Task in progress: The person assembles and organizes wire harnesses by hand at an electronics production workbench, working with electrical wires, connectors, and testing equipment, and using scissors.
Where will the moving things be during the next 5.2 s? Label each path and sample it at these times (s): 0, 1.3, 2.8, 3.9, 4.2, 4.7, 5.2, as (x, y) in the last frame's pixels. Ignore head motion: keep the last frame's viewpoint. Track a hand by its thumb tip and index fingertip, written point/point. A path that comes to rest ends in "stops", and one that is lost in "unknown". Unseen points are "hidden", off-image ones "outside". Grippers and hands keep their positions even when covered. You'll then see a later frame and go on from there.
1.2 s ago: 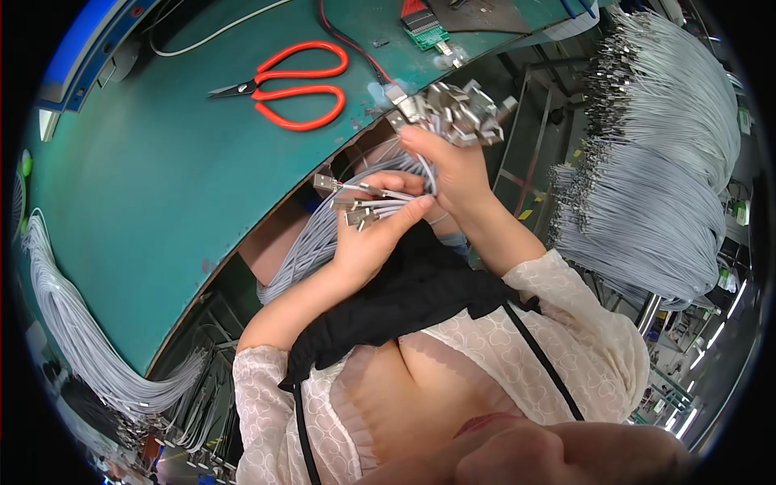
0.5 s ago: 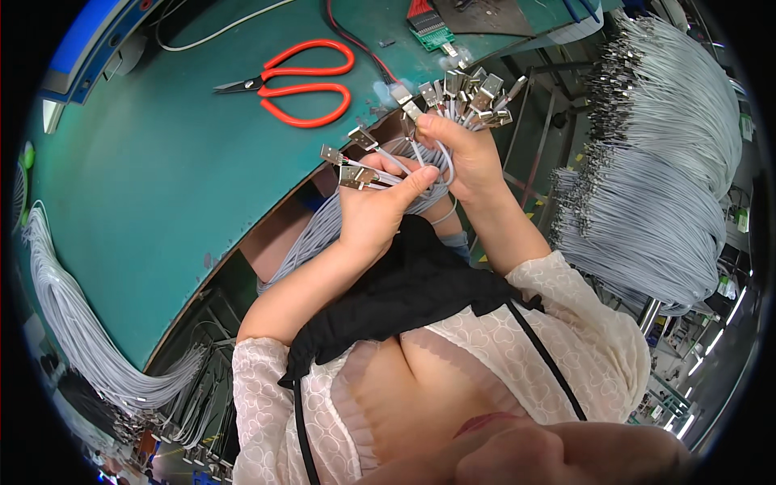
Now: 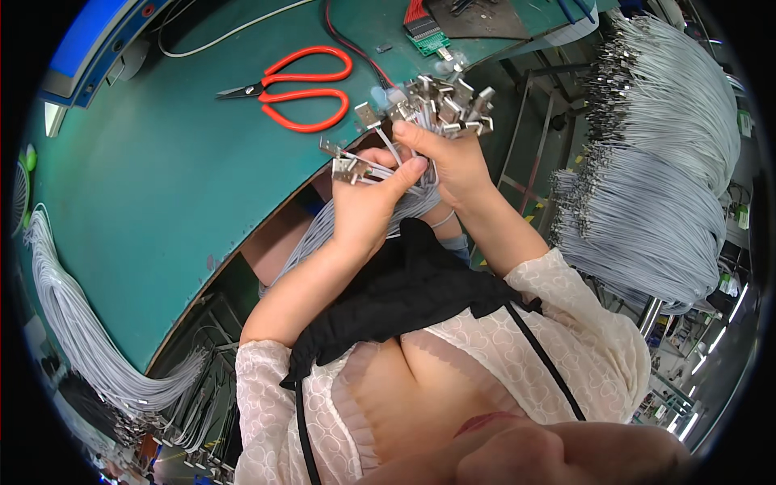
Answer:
left hand: (417, 166)/(404, 165) (420, 169)/(404, 174) (426, 175)/(412, 159) (416, 170)/(392, 182) (415, 164)/(384, 182) (422, 176)/(383, 186) (425, 169)/(387, 177)
right hand: (404, 128)/(407, 119) (404, 116)/(412, 112) (416, 121)/(423, 114) (423, 121)/(434, 118) (415, 116)/(420, 106) (421, 123)/(427, 114) (418, 113)/(422, 106)

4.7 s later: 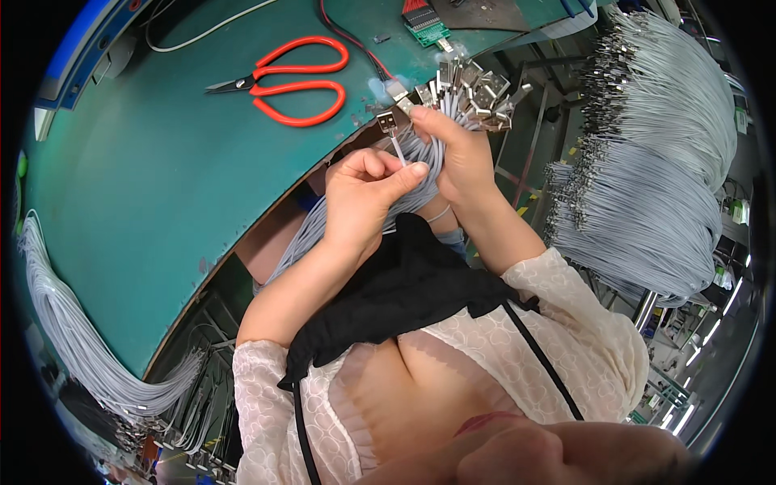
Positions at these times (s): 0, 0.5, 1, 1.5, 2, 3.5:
bundle of grey USB cables: (406, 196) (406, 198) (405, 196) (378, 199) (365, 192) (477, 95)
left hand: (418, 172)/(379, 182) (421, 164)/(382, 173) (416, 178)/(390, 183) (309, 224)/(305, 227) (279, 308)/(263, 285) (277, 227)/(266, 201)
right hand: (417, 117)/(424, 108) (414, 107)/(418, 99) (418, 119)/(423, 108) (418, 110)/(417, 102) (494, 182)/(485, 185) (591, 79)/(588, 69)

